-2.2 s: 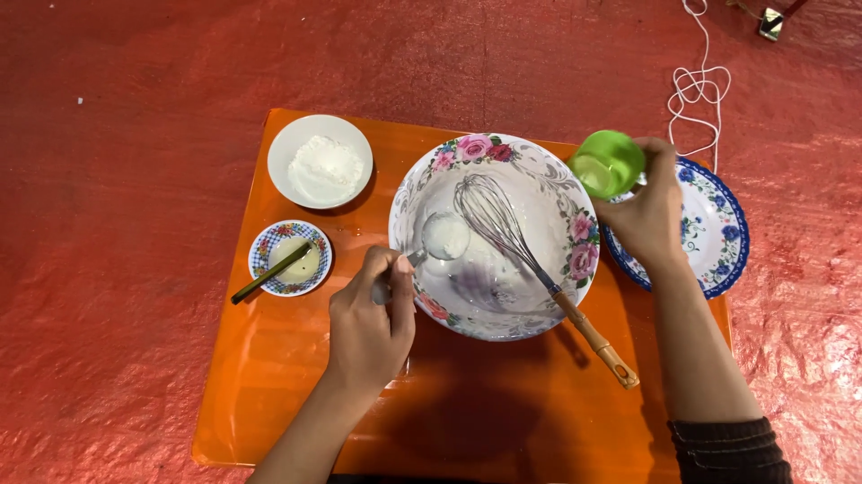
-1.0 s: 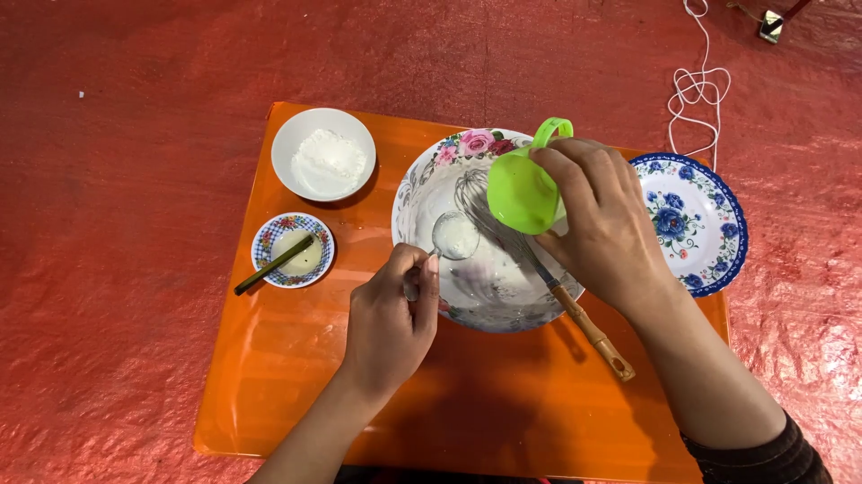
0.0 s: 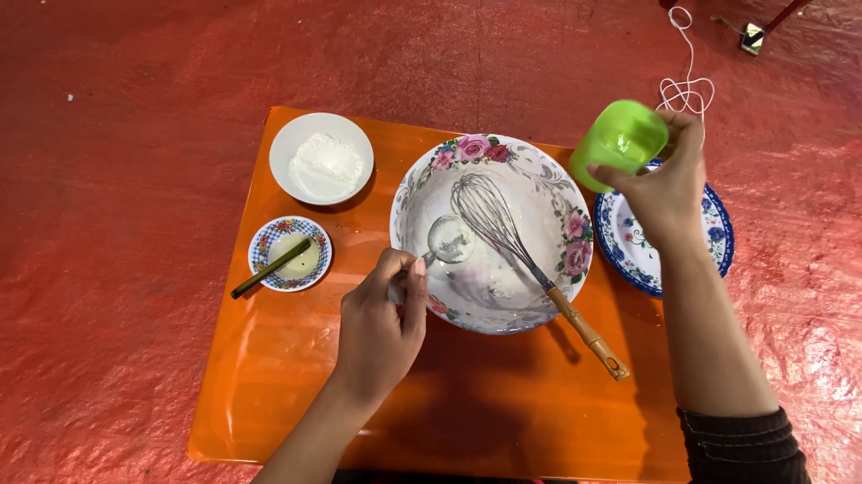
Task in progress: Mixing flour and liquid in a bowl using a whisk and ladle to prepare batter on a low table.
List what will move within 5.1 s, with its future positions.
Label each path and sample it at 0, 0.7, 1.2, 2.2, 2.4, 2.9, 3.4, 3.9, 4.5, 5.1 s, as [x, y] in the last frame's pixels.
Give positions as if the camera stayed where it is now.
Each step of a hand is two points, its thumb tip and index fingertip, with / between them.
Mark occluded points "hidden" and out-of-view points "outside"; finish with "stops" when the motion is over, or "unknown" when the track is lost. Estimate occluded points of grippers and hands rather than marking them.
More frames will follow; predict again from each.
green plastic cup: [618, 145] [596, 165] stops
metal ladle: [426, 259] [429, 255] [423, 254] [448, 245] [445, 243] [442, 241] [438, 241] [443, 241] [464, 268] [446, 271]
wire whisk with wooden handle: [537, 274] [537, 274] [537, 274] [571, 284] [567, 286] [575, 275] [575, 279] [571, 281] [625, 279] [622, 276]
left hand: [419, 268]/[415, 285] [411, 261]/[419, 276] [398, 251]/[409, 273] [438, 245]/[435, 257] [432, 241]/[431, 251] [427, 237]/[429, 253] [425, 231]/[424, 243] [431, 236]/[432, 244] [443, 300]/[471, 309] [438, 314]/[451, 317]
right hand: [589, 170]/[654, 121] [584, 199]/[635, 142] [565, 356]/[596, 309] [646, 330]/[651, 314] [640, 342]/[646, 318] [659, 322]/[657, 303] [656, 326]/[664, 309] [636, 338]/[641, 296] [716, 312]/[722, 301] [705, 314]/[700, 309]

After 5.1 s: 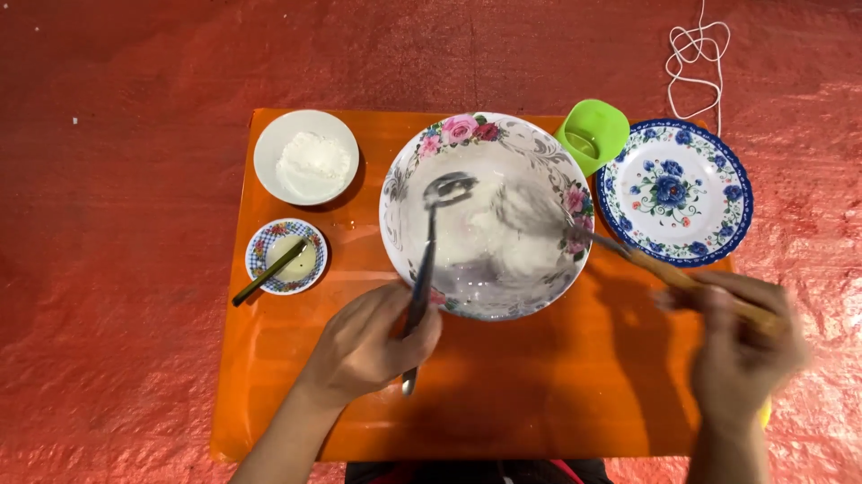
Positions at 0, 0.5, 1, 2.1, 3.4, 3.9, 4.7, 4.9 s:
metal ladle: [427, 262] [421, 251] [410, 263] [383, 259] [383, 263] [374, 266] [365, 260] [363, 259]
wire whisk with wooden handle: [621, 249] [641, 269] [590, 253] [626, 231] [595, 236] [559, 161] [561, 153] [548, 187]
left hand: [423, 307]/[435, 310] [401, 292]/[431, 288] [389, 309]/[399, 293] [351, 308]/[363, 286] [365, 296]/[370, 279] [354, 302]/[360, 285] [325, 313]/[336, 290] [324, 312]/[334, 292]
right hand: [711, 283]/[706, 277] [764, 330]/[744, 320] [681, 288]/[679, 286] [730, 242]/[738, 254] [675, 175]/[684, 201] [613, 68]/[627, 96] [617, 83]/[636, 103] [589, 106]/[593, 134]

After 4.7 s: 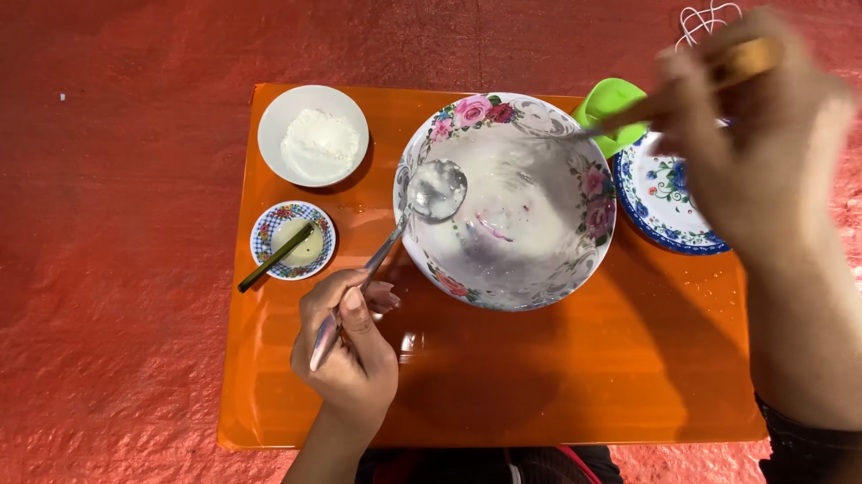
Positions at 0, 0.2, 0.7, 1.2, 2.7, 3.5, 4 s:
metal ladle: [389, 243] [387, 242] [400, 232] [396, 234] [404, 260] stops
wire whisk with wooden handle: [599, 130] [585, 167] [654, 208] [668, 266] [636, 294] [638, 293] [635, 313]
left hand: [348, 299]/[358, 275] [347, 298]/[355, 277] [372, 249]/[374, 238] [411, 213]/[423, 210] [418, 237]/[408, 200] stops
right hand: [673, 51]/[693, 74] [642, 77]/[644, 108] [736, 168]/[737, 174] [748, 276]/[743, 274] [702, 335]/[708, 335] [700, 334]/[708, 345] [700, 342]/[710, 357]

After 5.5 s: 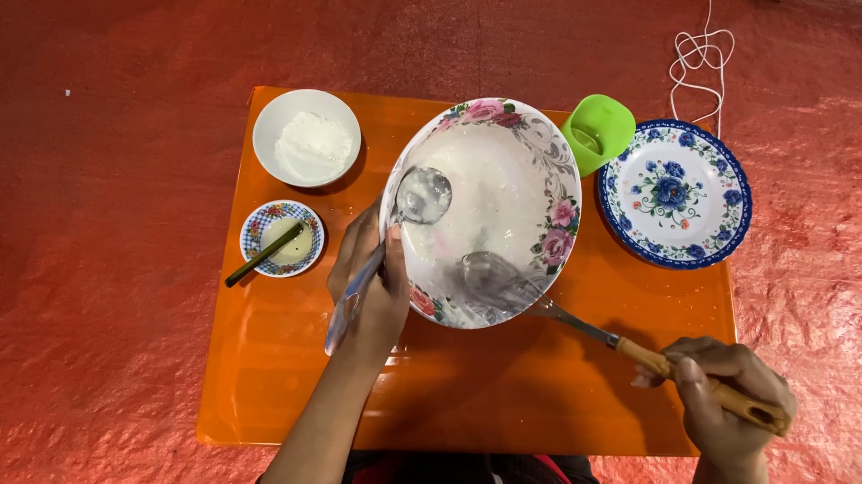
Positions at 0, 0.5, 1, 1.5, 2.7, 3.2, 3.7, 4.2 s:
metal ladle: [379, 253] [377, 254] [372, 241] [387, 236] [404, 189] [405, 177] [400, 180] [398, 177]
wire whisk with wooden handle: [603, 337] [620, 309] [629, 325] [636, 313] [606, 321] [595, 314] [610, 306] [603, 337]
left hand: [391, 232]/[387, 198] [392, 229]/[389, 200] [387, 219]/[389, 201] [376, 229]/[367, 206] [415, 191]/[382, 236] [418, 184]/[388, 226] [414, 186]/[381, 228] [413, 186]/[380, 229]
right hand: [683, 354]/[685, 378] [685, 339]/[692, 368] [715, 343]/[716, 371] [728, 339]/[729, 370] [673, 336]/[682, 362] [660, 351]/[673, 366] [669, 341]/[678, 364] [679, 358]/[687, 382]

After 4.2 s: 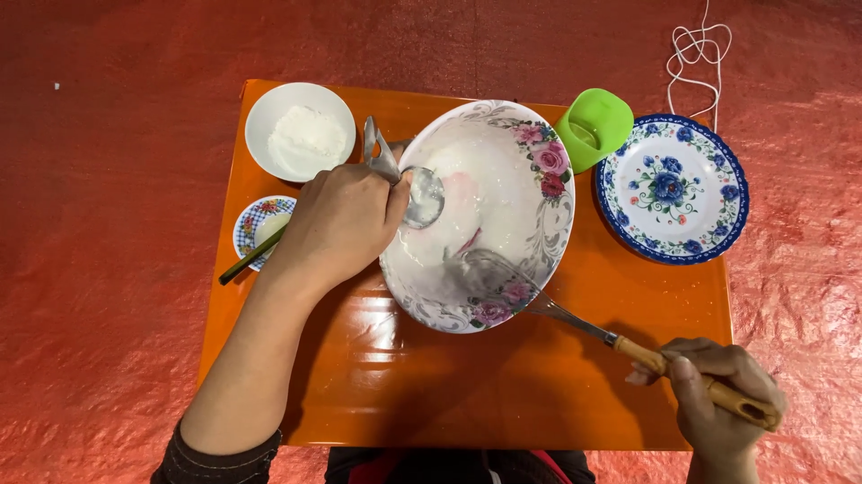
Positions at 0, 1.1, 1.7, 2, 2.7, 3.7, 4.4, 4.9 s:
metal ladle: [392, 172] [387, 174] [384, 169] [386, 142] [392, 220] [364, 176] [394, 121] [392, 123]
wire whisk with wooden handle: [599, 333] [590, 356] [585, 355] [618, 333] [622, 319] [646, 303] [604, 291] [582, 322]
large floral mixing bowl: [478, 216] [476, 219] [474, 218] [480, 221] [488, 221] [466, 213] [469, 198] [468, 201]
left hand: [407, 181]/[374, 225] [402, 182]/[372, 217] [399, 177]/[373, 205] [406, 161]/[370, 188] [402, 214]/[415, 170] [381, 166]/[392, 150] [411, 118]/[397, 151] [409, 123]/[394, 154]
right hand: [675, 354]/[683, 377] [660, 386]/[674, 412] [653, 382]/[656, 401] [694, 364]/[694, 389] [698, 349]/[700, 373] [732, 339]/[738, 358] [663, 322]/[672, 344] [654, 340]/[662, 365]

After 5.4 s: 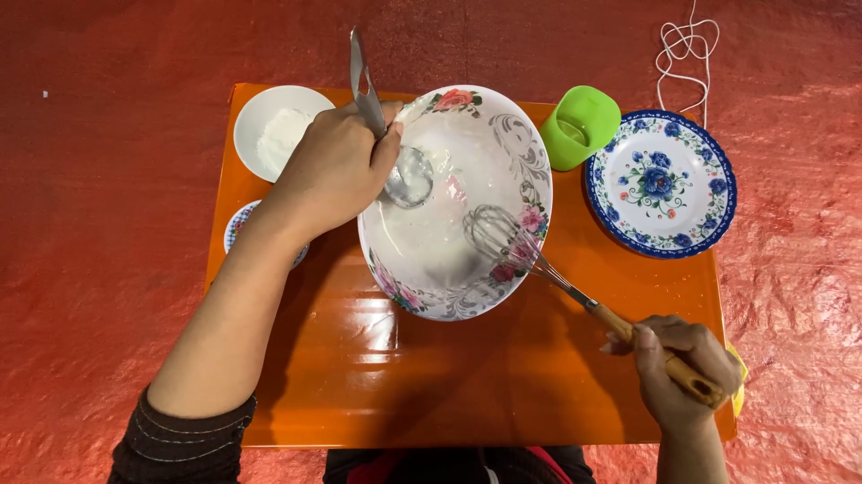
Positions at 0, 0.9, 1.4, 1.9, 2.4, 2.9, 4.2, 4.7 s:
metal ladle: [377, 124] [382, 137] [343, 269] [342, 254] [375, 132] [390, 120] stops
wire whisk with wooden handle: [580, 297] [602, 306] [605, 306] [604, 314] [567, 322] [554, 336] [567, 326] [566, 323]
left hand: [395, 125]/[373, 155] [405, 137]/[414, 80] [358, 245]/[331, 200] [366, 241]/[377, 230] [389, 142]/[403, 112] [402, 128]/[422, 104] [398, 125]/[413, 104] [400, 125]/[411, 99]
right hand: [641, 325]/[649, 355] [678, 327]/[682, 355] [688, 324]/[692, 353] [687, 330]/[691, 354] [619, 353]/[630, 373] [617, 368]/[631, 386] [618, 369]/[626, 374] [616, 366]/[633, 379]

